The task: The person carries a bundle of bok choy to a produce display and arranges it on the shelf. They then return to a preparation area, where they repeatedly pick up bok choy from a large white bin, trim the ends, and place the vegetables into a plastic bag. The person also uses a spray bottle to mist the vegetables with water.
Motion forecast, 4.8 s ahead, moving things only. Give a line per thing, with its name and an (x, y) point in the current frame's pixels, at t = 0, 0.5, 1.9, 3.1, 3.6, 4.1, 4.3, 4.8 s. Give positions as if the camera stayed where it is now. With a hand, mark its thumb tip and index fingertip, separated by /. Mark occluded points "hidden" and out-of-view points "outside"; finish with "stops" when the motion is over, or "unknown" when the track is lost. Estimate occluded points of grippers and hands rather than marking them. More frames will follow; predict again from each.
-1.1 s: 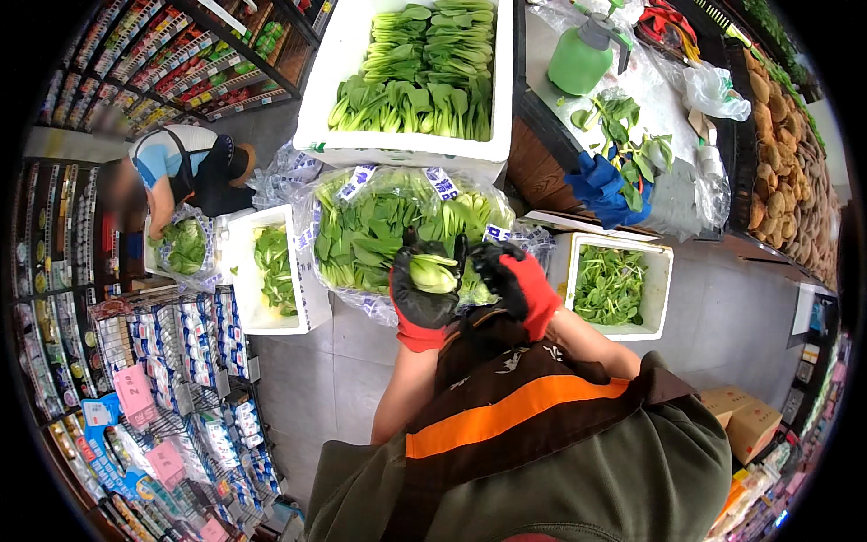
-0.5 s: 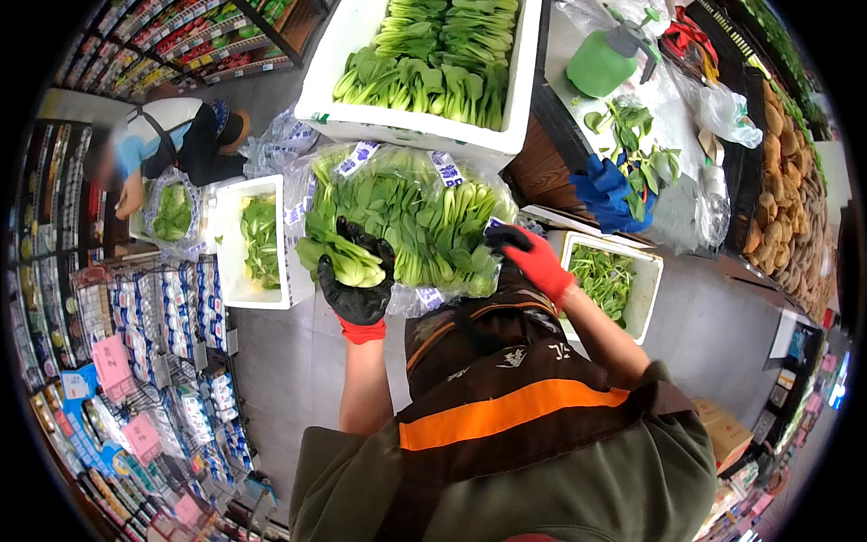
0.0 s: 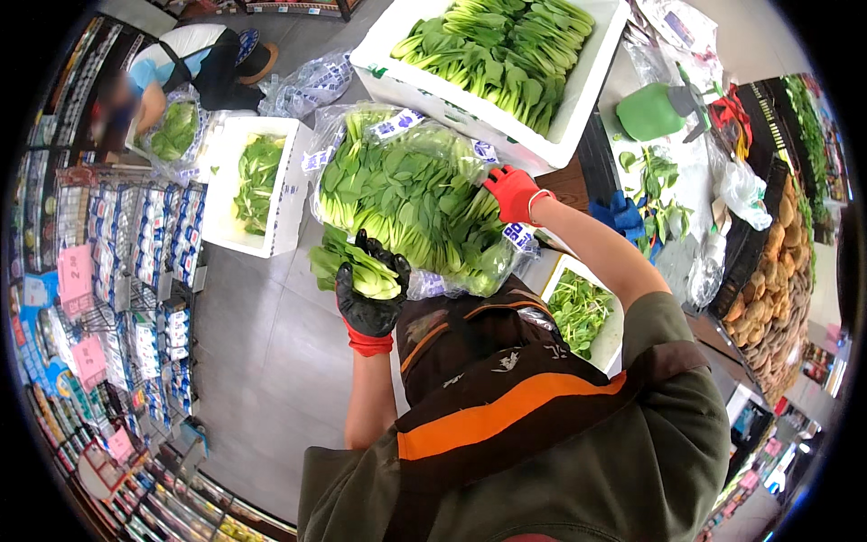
small bunch of bok choy: (356, 268) (360, 269) (433, 233) (484, 0) outside outside stops
left hand: (342, 268)/(361, 234) (347, 266)/(362, 238) (429, 246)/(455, 229) (487, 2)/outside outside outside outside (491, 2)/outside
right hand: (506, 210)/(487, 182) (506, 223)/(488, 190) (467, 278)/(459, 240) (543, 128)/(556, 98) (536, 133)/(542, 111) stops

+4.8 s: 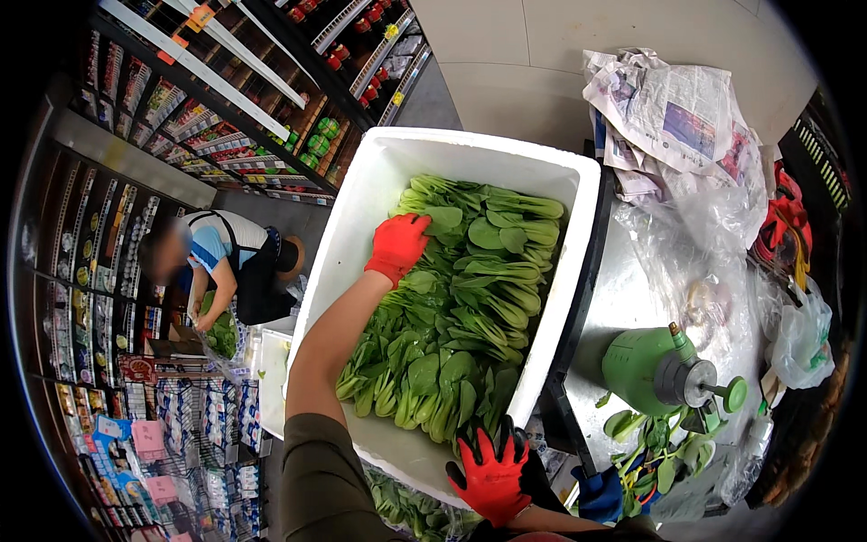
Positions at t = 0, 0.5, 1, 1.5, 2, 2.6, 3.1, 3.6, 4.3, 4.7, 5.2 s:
large bunch of bok choy: hidden hidden hidden (455, 497) (455, 497) (455, 497) (482, 477) (458, 501) (370, 500) (377, 501) (390, 521)
left hand: (423, 237)/(426, 216) (421, 262)/(435, 233) (342, 308)/(341, 284) (400, 528)/(400, 520) outside (459, 527)/(452, 510) (507, 486)/(501, 462) (467, 513)/(440, 486) (340, 484)/(360, 472) (346, 484)/(364, 474) (371, 520)/(381, 496)
right hand: (455, 469)/(463, 441) (456, 468)/(465, 440) (465, 465)/(474, 428) outside/(419, 526) outside/(491, 541) outside/(502, 533) outside/(492, 537) outside/(487, 538) (475, 540)/(473, 536) outside/(467, 530) (413, 514)/(412, 496)

